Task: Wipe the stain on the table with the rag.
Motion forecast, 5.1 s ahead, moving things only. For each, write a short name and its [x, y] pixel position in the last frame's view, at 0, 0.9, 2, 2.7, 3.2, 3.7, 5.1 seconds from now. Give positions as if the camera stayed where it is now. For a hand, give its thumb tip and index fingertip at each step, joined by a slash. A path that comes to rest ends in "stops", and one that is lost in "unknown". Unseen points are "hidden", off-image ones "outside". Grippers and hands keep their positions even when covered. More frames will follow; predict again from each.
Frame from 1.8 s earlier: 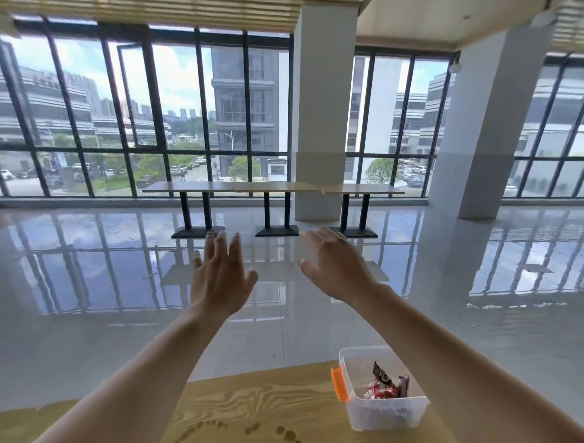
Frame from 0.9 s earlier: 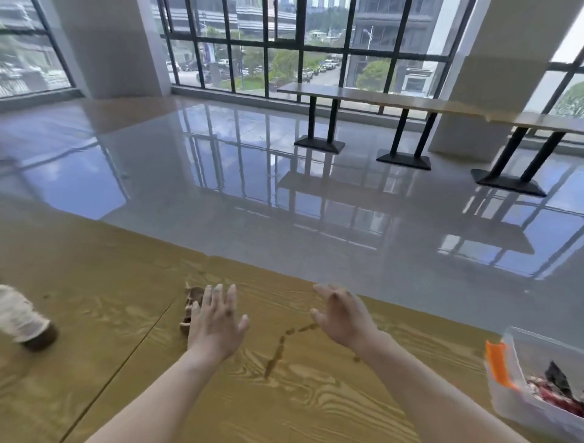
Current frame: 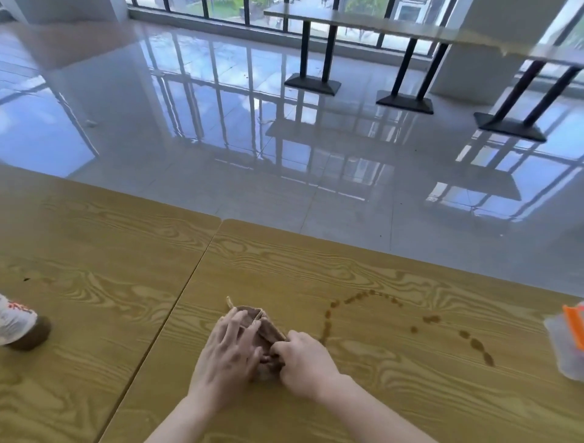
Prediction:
brown cloth rag: [259, 338] outside outside [510, 416] [489, 399] [472, 383] [424, 340]
left hand: [258, 348]/[257, 328] outside [398, 420]/[381, 372] [396, 419]/[383, 372] [395, 415]/[384, 371] [395, 413]/[385, 371] [390, 411]/[381, 373]
right hand: [287, 361]/[278, 354] outside outside/[470, 416] [480, 421]/[479, 384] [463, 403]/[458, 368] [448, 390]/[444, 356] [400, 342]/[395, 313]

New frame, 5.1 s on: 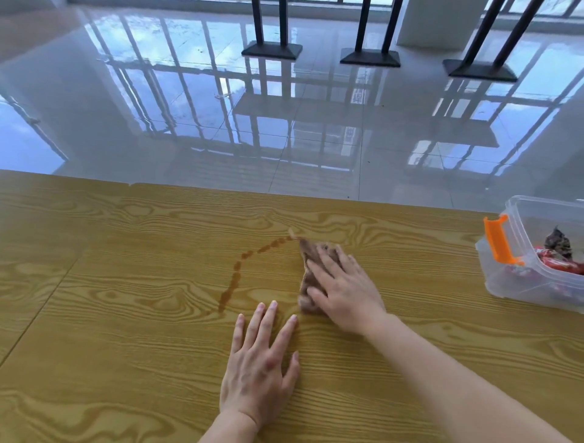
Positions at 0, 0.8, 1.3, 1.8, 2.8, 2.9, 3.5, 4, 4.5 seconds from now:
brown cloth rag: [318, 274] [296, 236] [295, 232] [319, 256] [280, 288] [297, 282] [279, 299] [284, 303] [258, 305]
left hand: [297, 357]/[293, 319] [297, 358]/[293, 321] [297, 359]/[295, 321] [280, 350]/[279, 318] [196, 320]/[182, 288] stops
right hand: [310, 285]/[311, 256] [284, 241]/[292, 220] [281, 237]/[287, 217] [303, 266]/[310, 242] [269, 306]/[272, 275] [290, 294]/[292, 268] [276, 314]/[270, 287] [277, 319]/[277, 291] [260, 320]/[246, 299]

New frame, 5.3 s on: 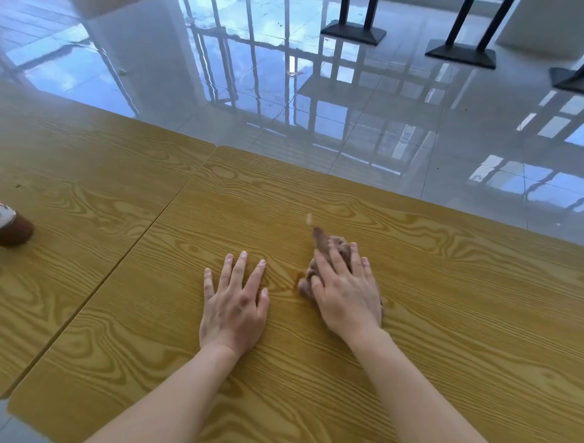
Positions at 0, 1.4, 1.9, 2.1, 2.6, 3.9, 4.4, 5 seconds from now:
brown cloth rag: [328, 267] [413, 291] [510, 319] [427, 322] [463, 376] [383, 354] [377, 415] [391, 420]
left hand: [264, 289]/[260, 261] [275, 298]/[264, 270] [317, 322]/[306, 280] [317, 322]/[306, 281] [316, 320]/[306, 281] [289, 345]/[285, 298] [359, 409]/[351, 340] outside/[388, 382]
right hand: [313, 273]/[318, 247] [393, 294]/[408, 269] [490, 316]/[512, 299] [410, 333]/[425, 300] [435, 385]/[459, 348] [361, 360]/[380, 328] outside/[410, 392] outside/[416, 420]

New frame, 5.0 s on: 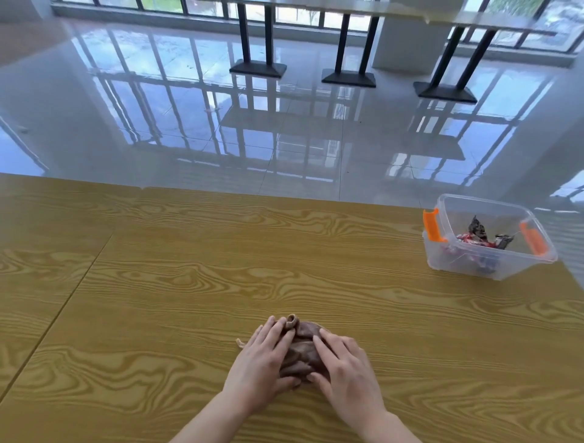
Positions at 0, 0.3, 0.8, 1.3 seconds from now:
brown cloth rag: [299, 349] [279, 339] [192, 296] [153, 254]
left hand: [300, 381]/[294, 325] [272, 394]/[270, 344] [192, 312]/[181, 277] [153, 269]/[143, 235]
right hand: [310, 388]/[316, 344] [295, 378]/[292, 338] [209, 300]/[204, 274] [164, 259]/[168, 236]

